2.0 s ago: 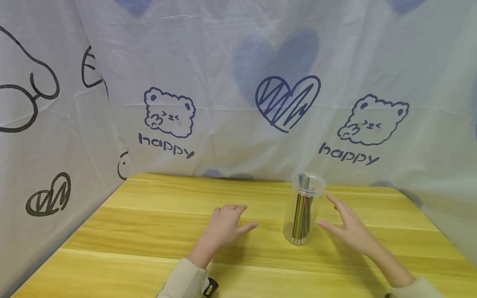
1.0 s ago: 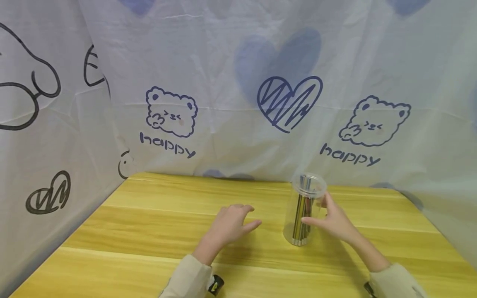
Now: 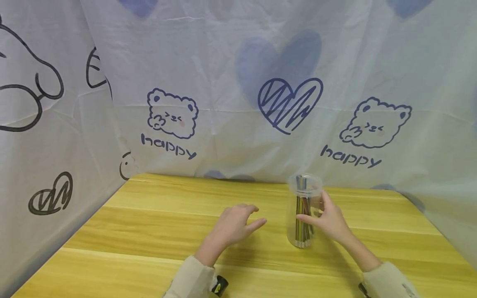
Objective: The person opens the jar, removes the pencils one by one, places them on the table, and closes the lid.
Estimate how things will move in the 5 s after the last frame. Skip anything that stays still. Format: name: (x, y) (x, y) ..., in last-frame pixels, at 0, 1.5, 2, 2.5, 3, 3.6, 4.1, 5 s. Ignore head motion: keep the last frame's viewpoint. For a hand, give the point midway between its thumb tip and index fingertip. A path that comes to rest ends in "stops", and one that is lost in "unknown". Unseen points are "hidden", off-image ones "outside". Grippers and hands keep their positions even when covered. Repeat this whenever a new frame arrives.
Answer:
clear round lid: (305, 184) (293, 188) (291, 188) (295, 187) stops
left hand: (259, 211) (272, 191) (285, 181) (294, 183) (298, 184) (297, 188) stops
right hand: (299, 198) (293, 203) stops

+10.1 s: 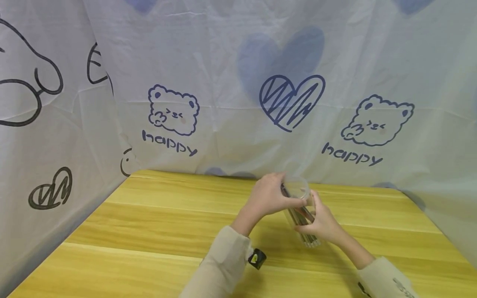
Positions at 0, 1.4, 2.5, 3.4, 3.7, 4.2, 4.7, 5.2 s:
clear plastic jar: (304, 218) (304, 219) (310, 217) (318, 217) stops
clear round lid: (295, 189) (294, 190) (294, 181) (288, 189) (289, 193) (290, 196) (290, 202) (288, 203)
left hand: (292, 190) (295, 183) (294, 173) (291, 180) (290, 182) (296, 186) (293, 191) (291, 192)
right hand: (292, 205) (292, 205) (301, 204) (312, 204) (313, 204) (314, 205) (316, 205) (328, 189)

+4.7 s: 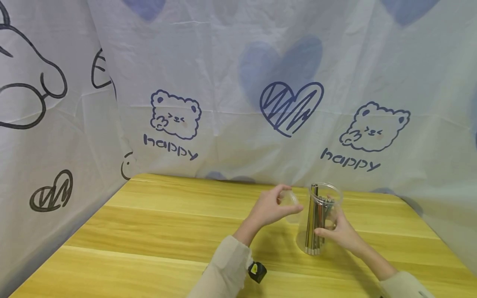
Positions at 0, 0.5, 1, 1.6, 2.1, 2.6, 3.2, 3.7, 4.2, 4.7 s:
clear round lid: (290, 205) (288, 206) (286, 207) (287, 205) (289, 207) (289, 210) (289, 217) (290, 218) (293, 218) hidden
left hand: (293, 195) (290, 195) (289, 196) (287, 195) (287, 198) (286, 204) (287, 212) (287, 213) (286, 208) (298, 190)
right hand: (315, 208) (328, 193) (335, 180) (329, 189) stops

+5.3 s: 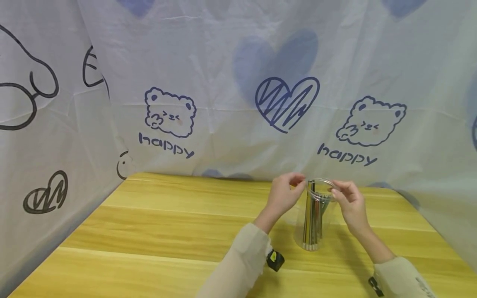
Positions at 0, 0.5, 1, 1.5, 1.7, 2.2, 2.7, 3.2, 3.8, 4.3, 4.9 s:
yellow pencil: (310, 214) (310, 214) (313, 217) (315, 218) (314, 218) (315, 218) (315, 217) (315, 214) (316, 209) (317, 208) (316, 196)
left hand: (301, 179) (308, 181) (314, 186) (316, 189) (316, 189) (318, 190) (317, 187) (314, 178) (316, 183) (313, 179) (312, 172)

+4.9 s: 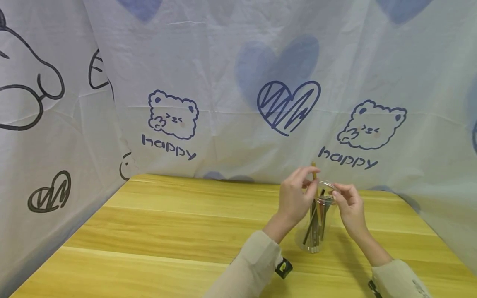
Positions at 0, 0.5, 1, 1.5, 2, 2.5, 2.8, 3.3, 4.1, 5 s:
yellow pencil: (317, 198) (315, 186) (312, 174) (299, 166) (290, 171) (287, 185) (285, 192) (285, 204) (284, 226) (282, 242)
left hand: (313, 174) (309, 168) (305, 157) (287, 150) (280, 153) (277, 159) (275, 161) (276, 172) (276, 192) (278, 210)

